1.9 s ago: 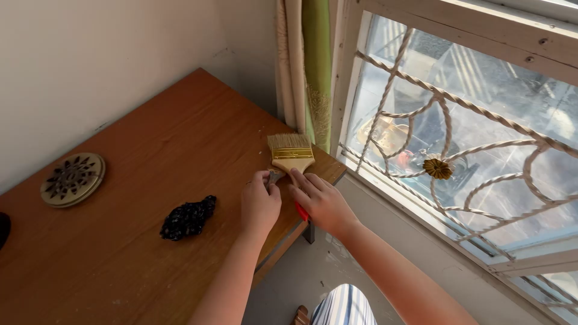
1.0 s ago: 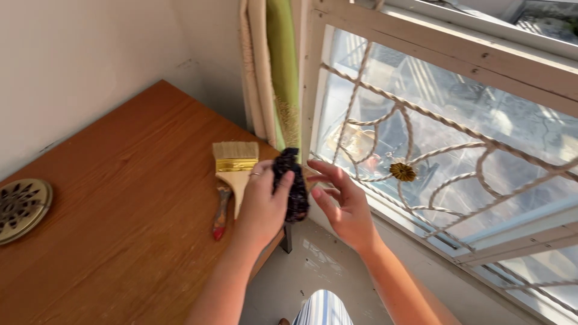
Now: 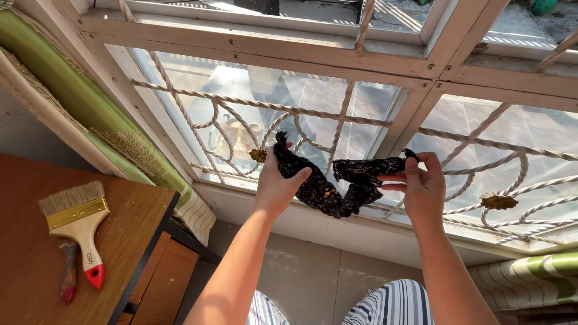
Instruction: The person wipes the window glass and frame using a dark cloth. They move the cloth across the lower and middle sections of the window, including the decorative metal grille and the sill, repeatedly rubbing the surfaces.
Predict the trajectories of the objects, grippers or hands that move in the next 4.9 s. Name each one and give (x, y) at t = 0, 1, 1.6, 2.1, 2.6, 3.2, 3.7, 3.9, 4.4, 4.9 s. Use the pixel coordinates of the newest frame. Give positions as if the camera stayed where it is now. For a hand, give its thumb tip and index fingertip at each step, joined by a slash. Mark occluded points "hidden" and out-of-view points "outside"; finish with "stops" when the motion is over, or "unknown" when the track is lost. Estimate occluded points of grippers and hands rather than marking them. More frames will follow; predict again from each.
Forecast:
dark patterned cloth: (330, 188) (339, 210) (346, 156) (358, 163) (364, 191) (367, 219) (360, 208) (353, 207) (382, 194) (339, 200)
left hand: (309, 169)/(290, 146) (324, 163)/(326, 161) (329, 149)/(321, 146) (336, 178)/(334, 175) (362, 156)/(364, 159) (340, 138)/(337, 106) (340, 120)/(339, 113) (341, 122)/(338, 114) (340, 121)/(338, 113) (334, 122)/(339, 114)
right hand: (411, 159)/(403, 163) (356, 190)/(358, 186) (358, 124)/(355, 114) (373, 144)/(362, 140) (385, 158)/(377, 150) (378, 148)/(380, 131) (362, 133)/(354, 117) (393, 151)/(382, 129) (399, 147)/(382, 127) (379, 152)/(373, 129)

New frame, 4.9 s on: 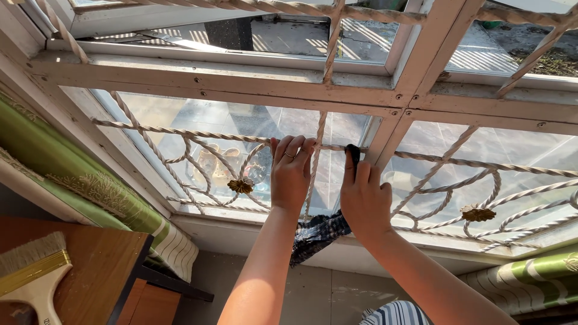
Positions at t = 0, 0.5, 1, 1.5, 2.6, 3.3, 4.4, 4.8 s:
dark patterned cloth: (321, 230) (327, 147) (323, 167) (322, 180) (329, 148) (342, 153) (339, 160) (342, 166)
left hand: (310, 149)/(314, 141) (301, 178)/(287, 156) (313, 199)/(313, 195) (307, 158)/(309, 135) (302, 156)/(300, 135) (308, 162)/(307, 157) (313, 183)/(308, 168) (316, 187)/(311, 172)
right hand: (357, 177)/(349, 154) (325, 149)/(358, 119) (326, 151)/(327, 128) (333, 149)/(329, 124) (324, 169)/(334, 136) (336, 187)/(334, 161) (323, 188)/(328, 165) (324, 201)/(323, 195)

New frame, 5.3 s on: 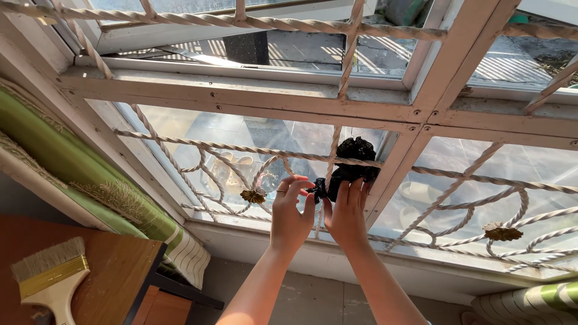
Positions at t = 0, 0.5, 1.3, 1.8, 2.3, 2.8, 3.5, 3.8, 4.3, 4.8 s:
dark patterned cloth: (350, 165) (347, 161) (287, 147) (281, 146) (265, 143) (232, 156) (238, 166) (251, 165) (255, 168) (293, 191)
left hand: (309, 197)/(314, 188) (310, 146)/(332, 138) (215, 116)/(215, 124) (222, 138)/(204, 126) (195, 162)/(197, 140) (181, 149)/(166, 112) (193, 146)/(178, 140) (228, 188)/(230, 165) (243, 183)/(245, 174) (255, 204)/(252, 194)
right hand: (324, 198)/(342, 179) (323, 195)/(337, 163) (300, 193)/(293, 178) (227, 176)/(246, 126) (217, 169)/(205, 123) (198, 208)/(212, 197) (234, 206)/(220, 172) (247, 205)/(226, 182) (284, 222)/(274, 221) (290, 199)/(275, 189)

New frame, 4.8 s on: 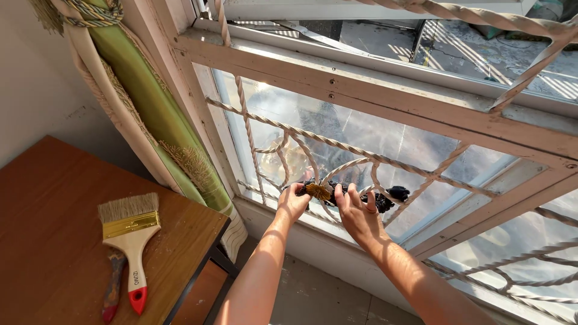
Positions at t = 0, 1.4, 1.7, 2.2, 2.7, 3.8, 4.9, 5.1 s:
dark patterned cloth: (354, 194) (378, 183) (366, 181) (363, 181) (292, 156) (236, 125) (223, 148) (227, 145)
left hand: (309, 198)/(307, 186) (342, 219)/(348, 217) (333, 225)/(340, 222) (311, 207)/(320, 202) (294, 196)/(304, 190) (221, 169)/(227, 162) (210, 169)/(212, 159) (213, 168)/(215, 159)
right hand: (352, 202)/(339, 189) (368, 173)/(351, 163) (372, 163)/(369, 152) (370, 165)/(369, 167) (302, 142)/(290, 132) (220, 113)/(211, 111) (222, 163)/(215, 163) (216, 138)/(214, 139)

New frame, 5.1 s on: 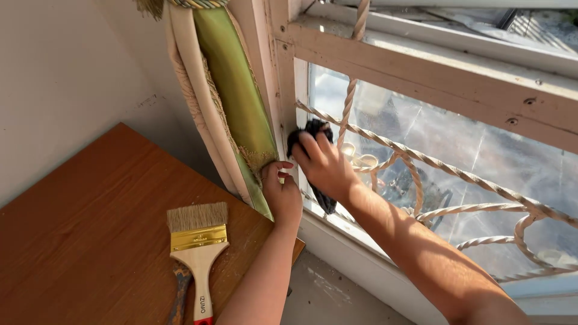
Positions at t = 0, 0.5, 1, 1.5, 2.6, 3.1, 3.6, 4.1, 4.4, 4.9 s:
dark patterned cloth: (312, 158) (317, 173) (322, 206) (306, 186) (335, 203) (336, 162) (381, 192) (389, 182) (422, 197) (464, 208)
left hand: (287, 180)/(291, 170) (289, 183)/(295, 171) (306, 192)/(316, 184) (308, 188)/(315, 182) (306, 185)/(314, 177) (306, 185)/(313, 176) (357, 189)/(354, 176) (349, 128)/(354, 108) (363, 131)/(363, 123) (388, 133)/(385, 133)
right hand: (301, 149)/(297, 149) (300, 181)/(304, 183) (319, 226)/(322, 227) (306, 196)/(303, 191) (345, 212)/(338, 206) (364, 134)/(363, 119) (396, 188)/(384, 179) (428, 204)/(416, 192) (475, 208)/(463, 195) (534, 208)/(521, 198)

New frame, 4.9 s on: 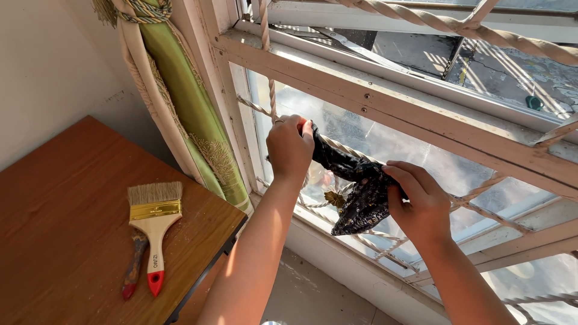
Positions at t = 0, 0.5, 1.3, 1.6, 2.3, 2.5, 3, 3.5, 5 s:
dark patterned cloth: (357, 181) (362, 181) (371, 190) (364, 178) (369, 173) (339, 156) (419, 203) (424, 229) (369, 241)
left hand: (308, 124)/(306, 125) (323, 131)/(318, 134) (346, 143)/(341, 146) (314, 120)/(308, 124) (337, 134)/(331, 137) (318, 131)/(317, 132) (409, 196)/(410, 187) (401, 222)/(400, 215) (346, 233)/(341, 238)
right hand: (396, 177)/(383, 169) (406, 179)/(391, 169) (403, 181)/(392, 175) (405, 181)/(392, 175) (401, 177)/(399, 166) (355, 157)/(348, 148) (435, 204)/(429, 196) (439, 226)/(431, 216) (364, 248)/(362, 244)

